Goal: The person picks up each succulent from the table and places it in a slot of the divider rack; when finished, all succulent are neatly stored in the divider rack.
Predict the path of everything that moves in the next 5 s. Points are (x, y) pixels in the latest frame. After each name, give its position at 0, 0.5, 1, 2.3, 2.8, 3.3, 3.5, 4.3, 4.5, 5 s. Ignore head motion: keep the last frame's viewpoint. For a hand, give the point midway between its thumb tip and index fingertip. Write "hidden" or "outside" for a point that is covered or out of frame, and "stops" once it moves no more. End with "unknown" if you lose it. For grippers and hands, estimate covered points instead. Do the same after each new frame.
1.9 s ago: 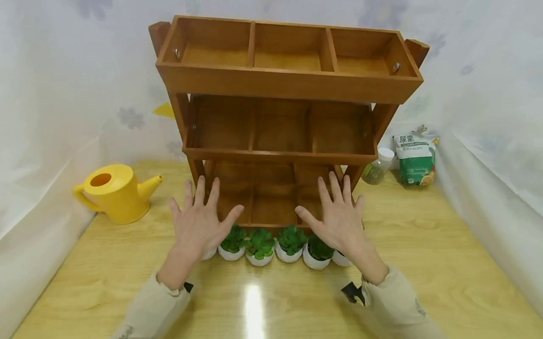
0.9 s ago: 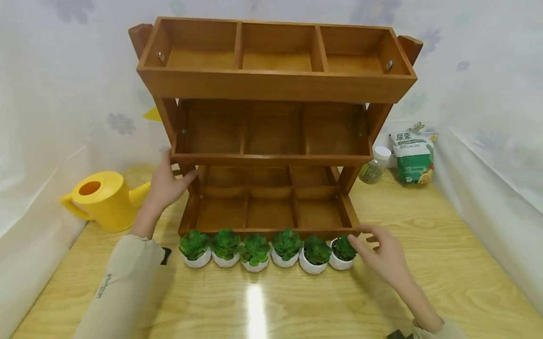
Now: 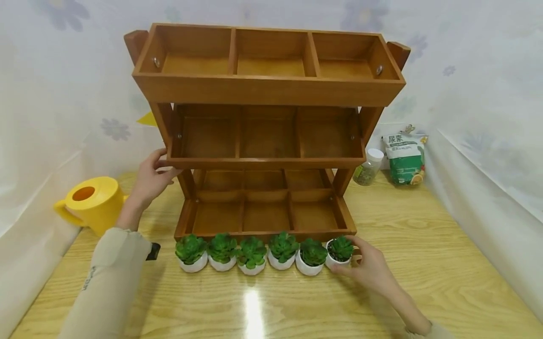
succulent in white pot: (339, 253) (340, 253) (346, 249) (319, 200) (310, 203) (308, 208) (309, 209) stops
right hand: (339, 252) (337, 251) (346, 246) (322, 195) (311, 197) (311, 204) (312, 207) (324, 233) (320, 250) (311, 259)

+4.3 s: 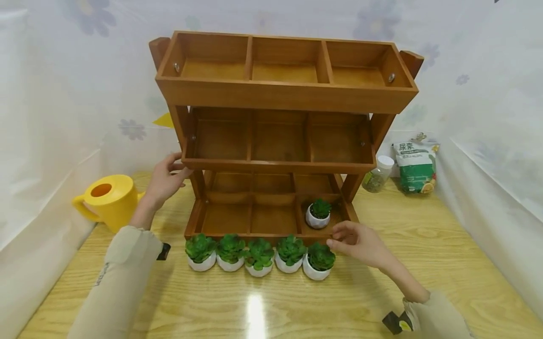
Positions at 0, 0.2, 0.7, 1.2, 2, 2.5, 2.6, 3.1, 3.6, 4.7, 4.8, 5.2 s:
succulent in white pot: (319, 261) (319, 261) (318, 261) (320, 260) (308, 210) (287, 198) (282, 197) (269, 199) (267, 210) (270, 215) stops
right hand: (332, 238) (328, 254) (319, 262) (320, 260) (308, 208) (289, 195) (285, 193) (271, 194) (268, 205) (278, 206) (283, 212) (300, 238)

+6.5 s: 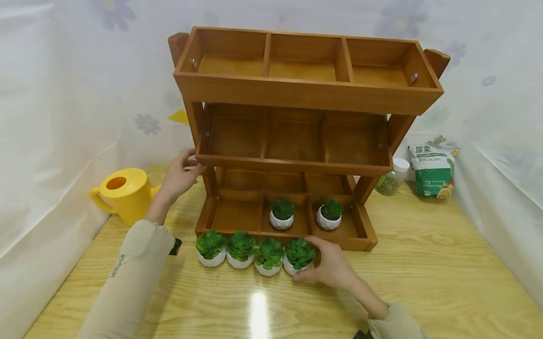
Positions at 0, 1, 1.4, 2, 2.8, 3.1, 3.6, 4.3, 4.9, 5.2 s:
succulent in white pot: (299, 256) (304, 229) (283, 211) (252, 196) (234, 209) (235, 211) stops
right hand: (300, 258) (306, 228) (288, 205) (253, 193) (237, 203) (237, 207) (237, 210) (248, 208) (286, 245) (286, 259)

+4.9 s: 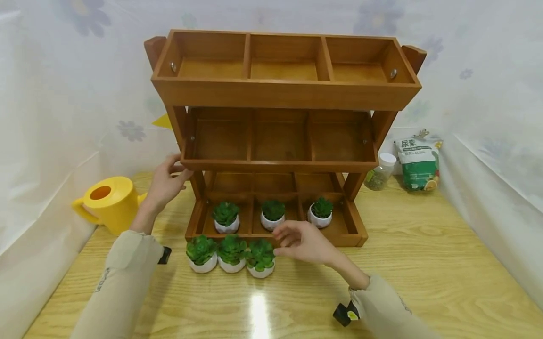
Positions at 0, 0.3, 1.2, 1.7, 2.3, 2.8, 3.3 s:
succulent in white pot: (260, 258) (260, 258) (264, 262) (272, 256) (291, 210) (314, 155) (333, 134)
right hand: (276, 246) (277, 260) (265, 260) (274, 255) (296, 209) (322, 151) (337, 125)

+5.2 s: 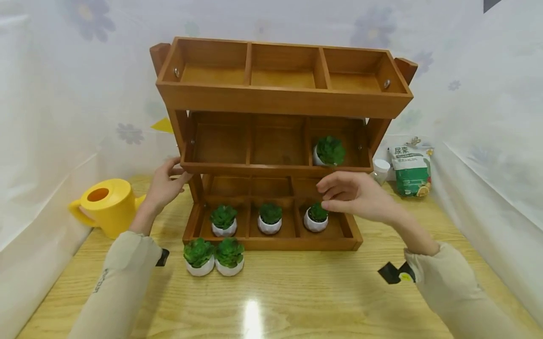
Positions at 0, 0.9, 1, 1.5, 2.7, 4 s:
succulent in white pot: (229, 257) (229, 257) (229, 257) (229, 257) (244, 192) (267, 142)

